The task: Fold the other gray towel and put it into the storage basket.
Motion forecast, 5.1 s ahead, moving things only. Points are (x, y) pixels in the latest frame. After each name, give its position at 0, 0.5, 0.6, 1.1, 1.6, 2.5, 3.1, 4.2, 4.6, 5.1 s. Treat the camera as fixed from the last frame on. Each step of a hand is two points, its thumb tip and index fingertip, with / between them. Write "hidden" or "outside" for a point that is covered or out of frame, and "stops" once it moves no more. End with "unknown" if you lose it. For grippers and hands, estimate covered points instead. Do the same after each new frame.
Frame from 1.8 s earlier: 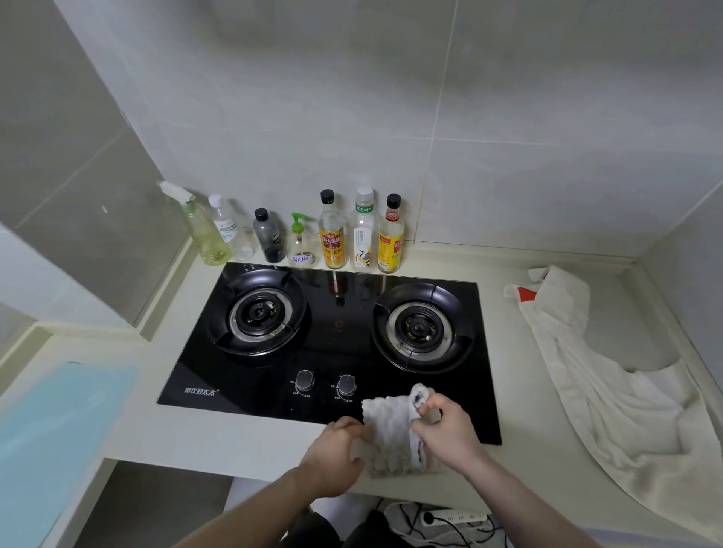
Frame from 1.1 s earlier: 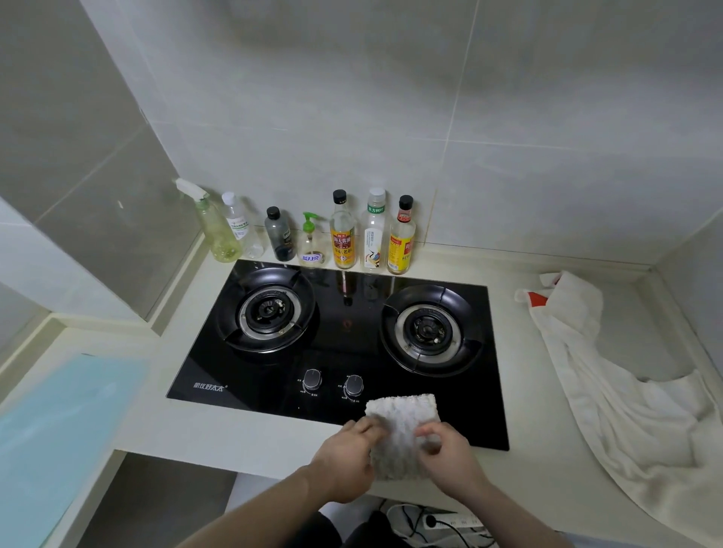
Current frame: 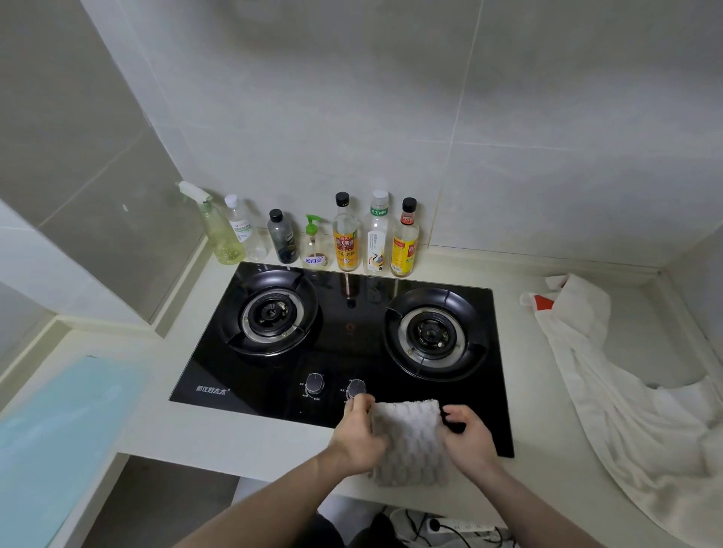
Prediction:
gray textured towel: (408, 442) (404, 447) (405, 449) (411, 423) (409, 427) (406, 436) (217, 481) hidden hidden hidden
left hand: (390, 436)/(376, 402) (391, 422)/(367, 402) (390, 425)/(371, 405) (386, 413)/(390, 395) (383, 435)/(391, 422) (386, 446)/(383, 439) (169, 516)/(171, 506) unknown
right hand: (436, 424)/(440, 413) (419, 418)/(423, 410) (419, 421)/(420, 416) (432, 410)/(431, 401) (441, 447)/(432, 434) (425, 453)/(445, 450) (238, 485)/(259, 461) unknown

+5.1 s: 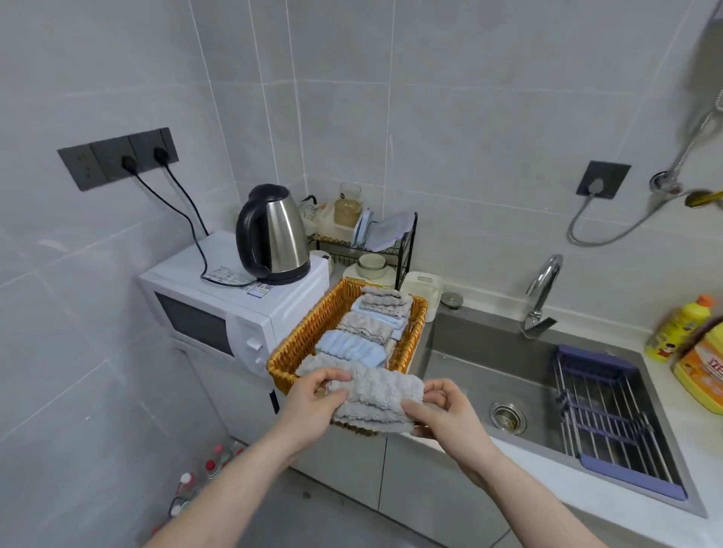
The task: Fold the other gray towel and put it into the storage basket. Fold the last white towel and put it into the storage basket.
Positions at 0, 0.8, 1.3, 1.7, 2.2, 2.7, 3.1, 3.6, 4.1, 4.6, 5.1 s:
gray textured towel: (375, 398) (375, 308) (374, 306) (375, 316) (379, 304) (372, 309) (372, 309) hidden hidden hidden hidden
left hand: (345, 391)/(352, 380) (359, 304)/(361, 299) (359, 308)/(362, 299) (361, 325)/(365, 314) (357, 305)/(370, 291) (379, 308)/(393, 295) (401, 379)/(422, 370) outside unknown
right hand: (403, 406)/(417, 397) (387, 311)/(399, 310) (392, 309)/(385, 299) (387, 328)/(379, 315) (399, 307)/(392, 293) (417, 327)/(418, 310) (450, 407)/(461, 384) outside unknown

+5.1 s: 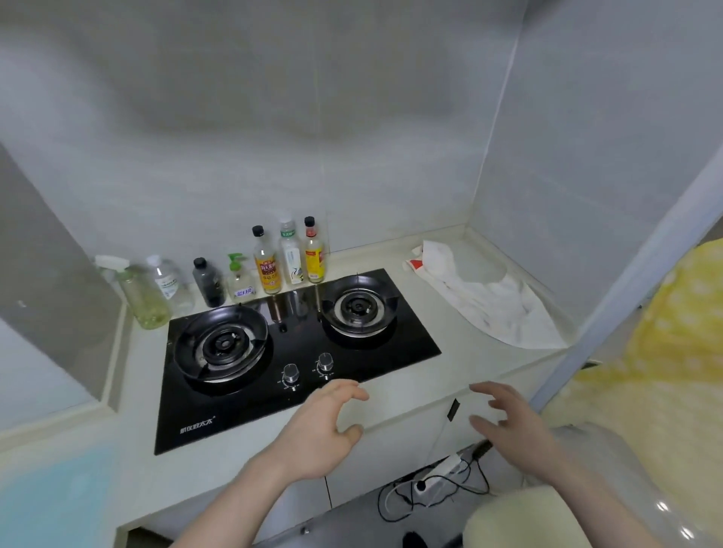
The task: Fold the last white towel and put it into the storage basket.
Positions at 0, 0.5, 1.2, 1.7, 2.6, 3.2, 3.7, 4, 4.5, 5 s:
white towel with red lettering: (488, 301) (488, 301) (484, 303) (445, 307) (423, 326) (418, 328) (418, 329) (430, 316) (437, 273) (450, 205)
left hand: (361, 425)/(369, 395) (387, 355)/(387, 336) (414, 346)/(412, 331) (462, 319)/(444, 307) (409, 342)/(413, 335) (393, 413)/(411, 386) (409, 402)/(412, 405) (415, 337)/(407, 336) (428, 199)/(427, 202) (408, 91)/(387, 109)
right hand: (472, 418)/(469, 389) (495, 345)/(498, 327) (478, 345)/(483, 345) (448, 270)/(446, 269) (430, 319)/(419, 310) (456, 382)/(443, 369) (465, 376)/(455, 364) (455, 368)/(450, 351) (453, 273)/(464, 278) (523, 106)/(524, 117)

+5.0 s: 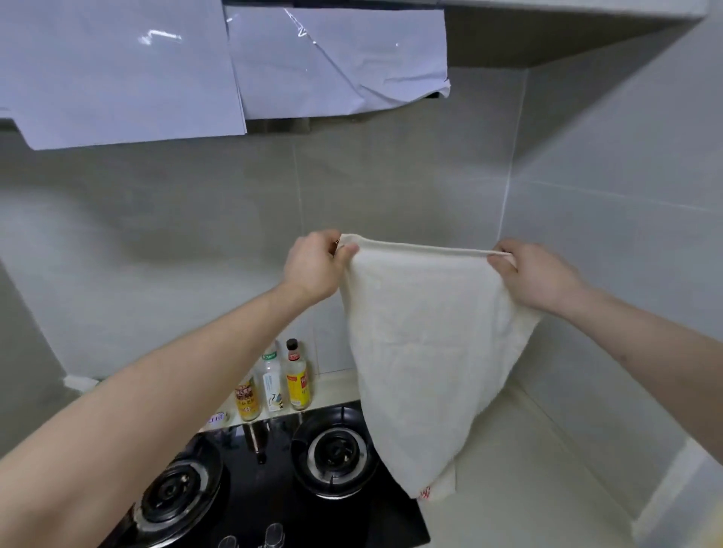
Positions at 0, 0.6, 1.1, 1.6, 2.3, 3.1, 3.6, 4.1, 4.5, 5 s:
white towel with red lettering: (427, 350) (449, 340) (454, 295) (465, 276) (468, 540) (455, 531) (457, 503) (452, 499) (452, 507) (455, 513)
left hand: (352, 244)/(328, 262) (362, 202)/(352, 223) (379, 156)/(374, 170) (379, 183)/(370, 200) (382, 519)/(359, 541) (386, 453)/(377, 471) (396, 420)/(390, 428) (389, 433)/(385, 431) (399, 444)/(398, 429) (404, 440)/(404, 435)
right hand: (491, 256)/(496, 266) (529, 204)/(533, 214) (553, 163)/(548, 163) (572, 176)/(568, 195) (535, 488)/(561, 499) (529, 476)/(538, 488) (518, 442)/(516, 445) (503, 451)/(499, 448) (496, 467)/(496, 450) (505, 471)/(502, 466)

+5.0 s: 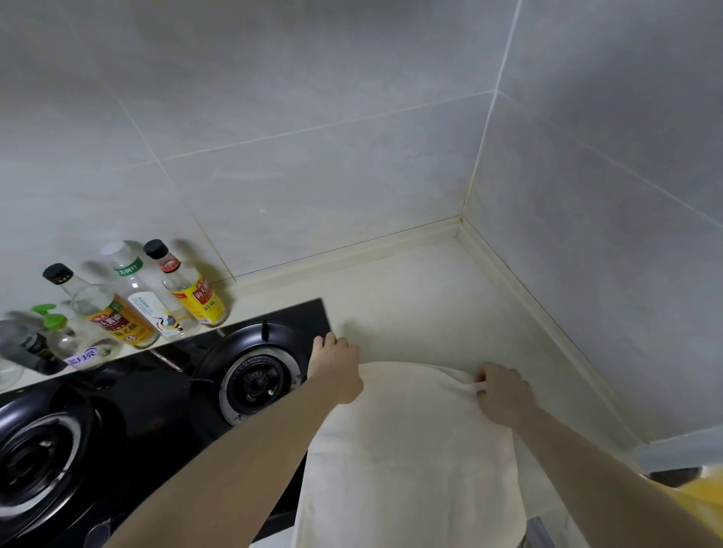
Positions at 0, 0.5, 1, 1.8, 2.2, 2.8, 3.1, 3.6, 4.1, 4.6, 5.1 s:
white towel with red lettering: (413, 452) (421, 442) (430, 482) (418, 475) (420, 480) (381, 529) (361, 527) (361, 530) (375, 519) (368, 541) (363, 528)
left hand: (347, 370)/(350, 359) (328, 356)/(347, 340) (318, 454)/(343, 435) outside/(337, 494) (328, 541)/(329, 503) outside outside outside/(299, 524) (332, 490)/(299, 463) (322, 498)/(319, 485) (320, 515)/(314, 505)
right hand: (482, 391)/(479, 384) (515, 366)/(505, 361) (538, 472)/(515, 465) (515, 493)/(548, 492) (513, 517)/(515, 499) (421, 522)/(415, 469) outside/(353, 493) outside/(348, 507) (392, 465)/(413, 443) (390, 482)/(392, 472) (400, 510)/(406, 495)

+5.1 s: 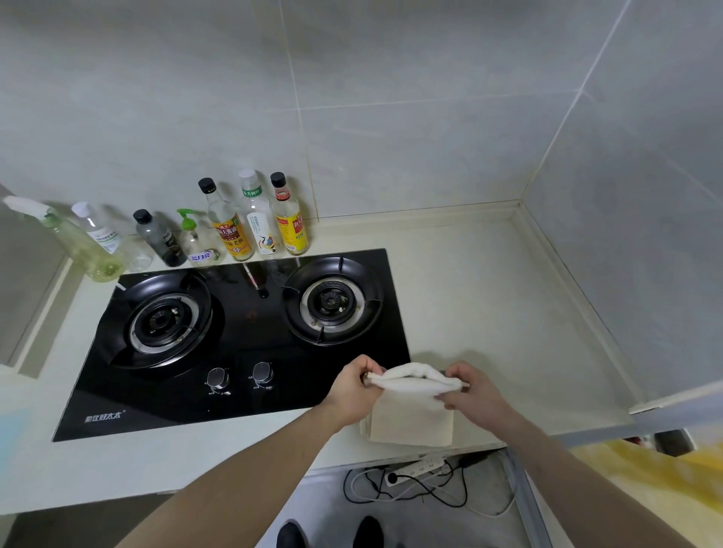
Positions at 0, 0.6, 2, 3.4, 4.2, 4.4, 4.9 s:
white towel with red lettering: (411, 401) (413, 417) (409, 419) outside hidden hidden hidden
left hand: (382, 386)/(379, 379) (377, 439)/(400, 419) (378, 430)/(387, 418) unknown
right hand: (439, 397)/(446, 386) (459, 437)/(449, 425) (432, 424)/(442, 409) outside unknown

